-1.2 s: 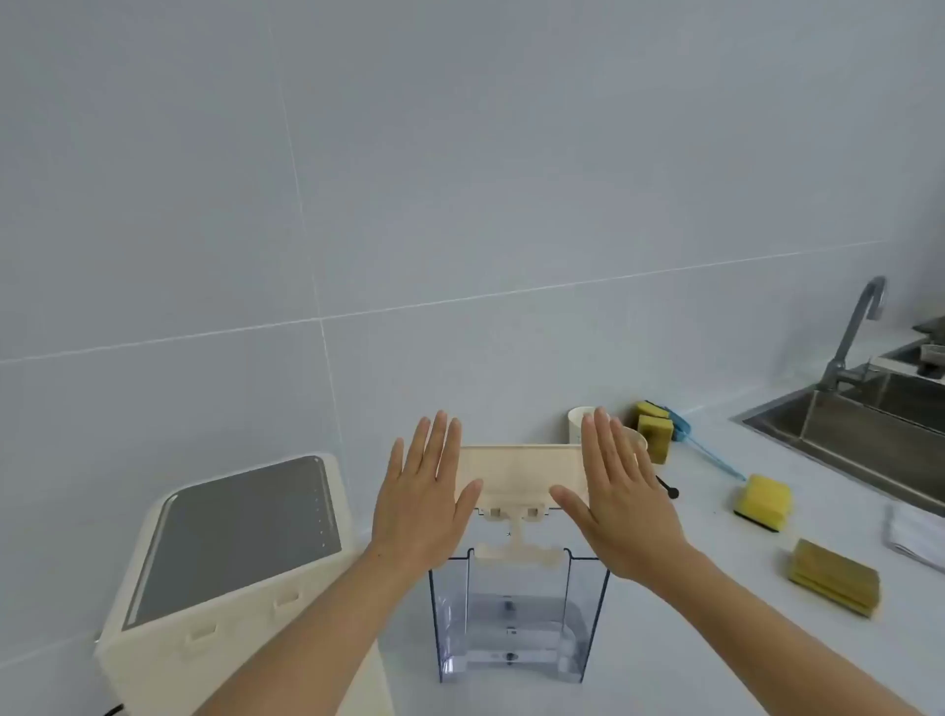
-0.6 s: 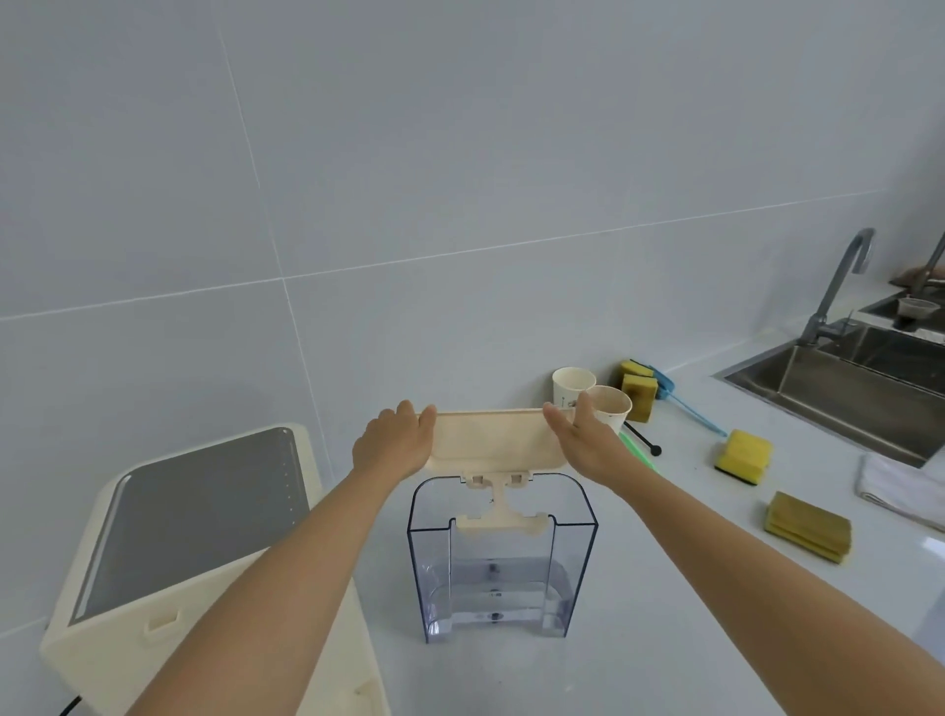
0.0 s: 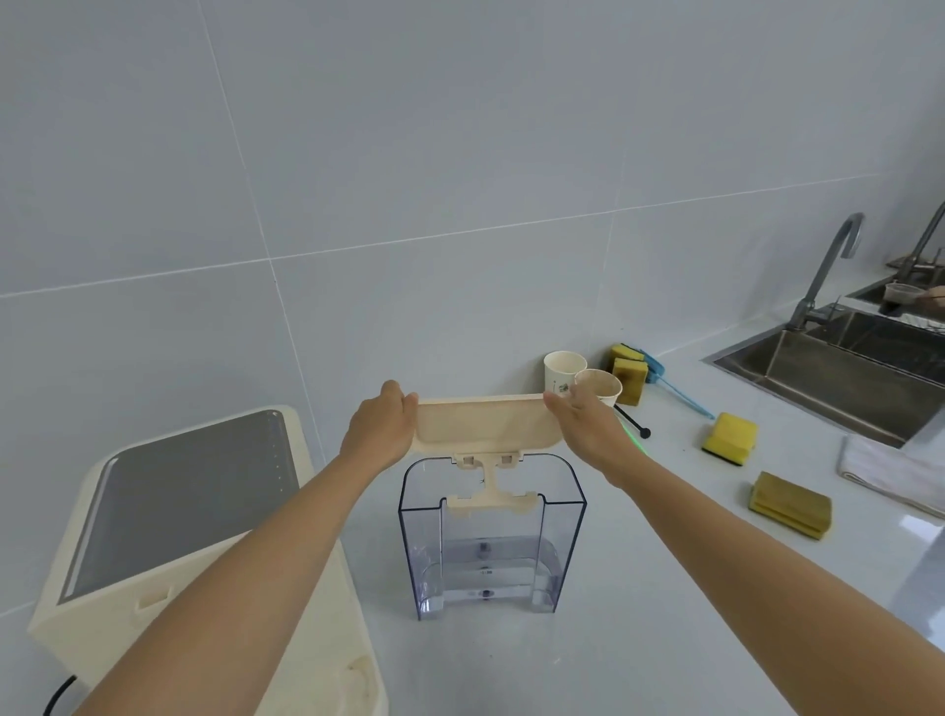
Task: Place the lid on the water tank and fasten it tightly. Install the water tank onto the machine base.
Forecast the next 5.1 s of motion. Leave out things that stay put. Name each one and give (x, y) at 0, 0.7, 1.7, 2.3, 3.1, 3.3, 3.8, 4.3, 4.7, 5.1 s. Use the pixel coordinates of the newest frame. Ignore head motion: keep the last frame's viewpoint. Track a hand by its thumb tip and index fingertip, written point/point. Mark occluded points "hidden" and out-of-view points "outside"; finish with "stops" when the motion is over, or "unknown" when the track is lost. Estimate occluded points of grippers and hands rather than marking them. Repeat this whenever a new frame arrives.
cream plastic tank lid: (486, 425) (496, 476) (484, 478) (488, 489) (484, 508) (487, 489) (491, 507) (494, 498) (501, 487) (512, 486)
clear plastic water tank: (490, 540) (490, 540) (496, 548) (496, 564) (484, 600) (487, 610) (486, 609) (494, 576) (505, 561) (508, 563)
left hand: (408, 389)/(401, 411) (412, 468)/(403, 476) (469, 553)/(436, 482) (470, 492)/(415, 450) (495, 483)/(465, 439) (541, 534)/(486, 456) (529, 548)/(483, 467) (487, 552)/(445, 462) (453, 517)/(422, 456) (466, 532)/(443, 474)
right hand: (548, 391)/(555, 402) (566, 497)/(573, 458) (513, 446)/(525, 422) (509, 492)/(552, 511) (503, 436)/(524, 433) (465, 435)/(462, 415) (440, 451)/(436, 457) (507, 444)/(505, 446) (549, 475)/(556, 465) (536, 534)/(592, 438)

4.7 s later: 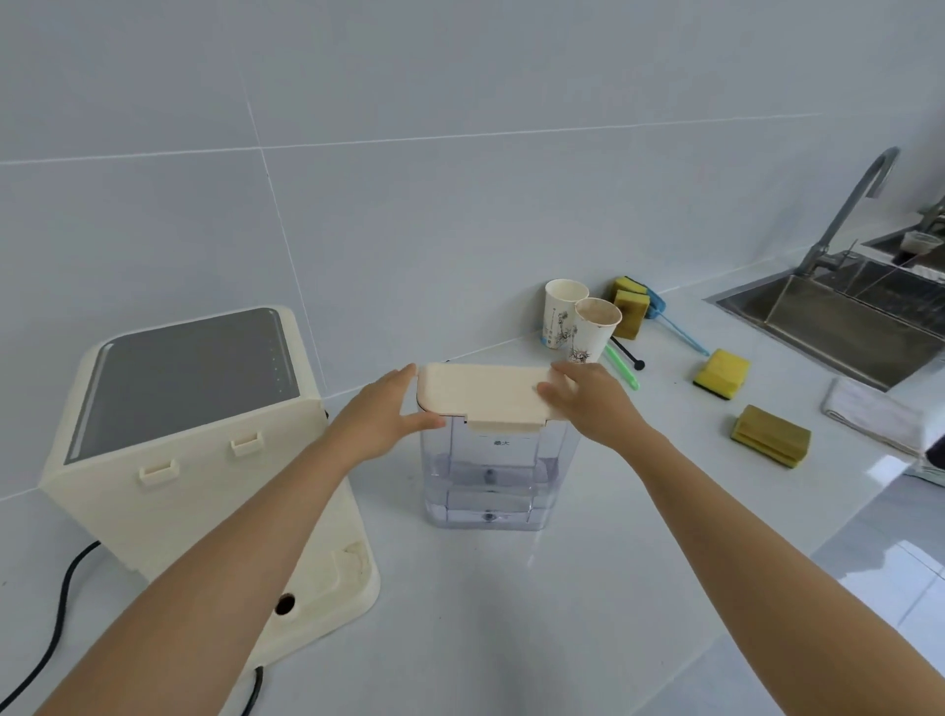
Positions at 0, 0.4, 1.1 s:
left hand: (446, 418)/(418, 361) (458, 434)/(438, 381) (458, 462)/(433, 399)
right hand: (543, 384)/(550, 377) (526, 436)/(588, 353) (533, 488)/(558, 429)

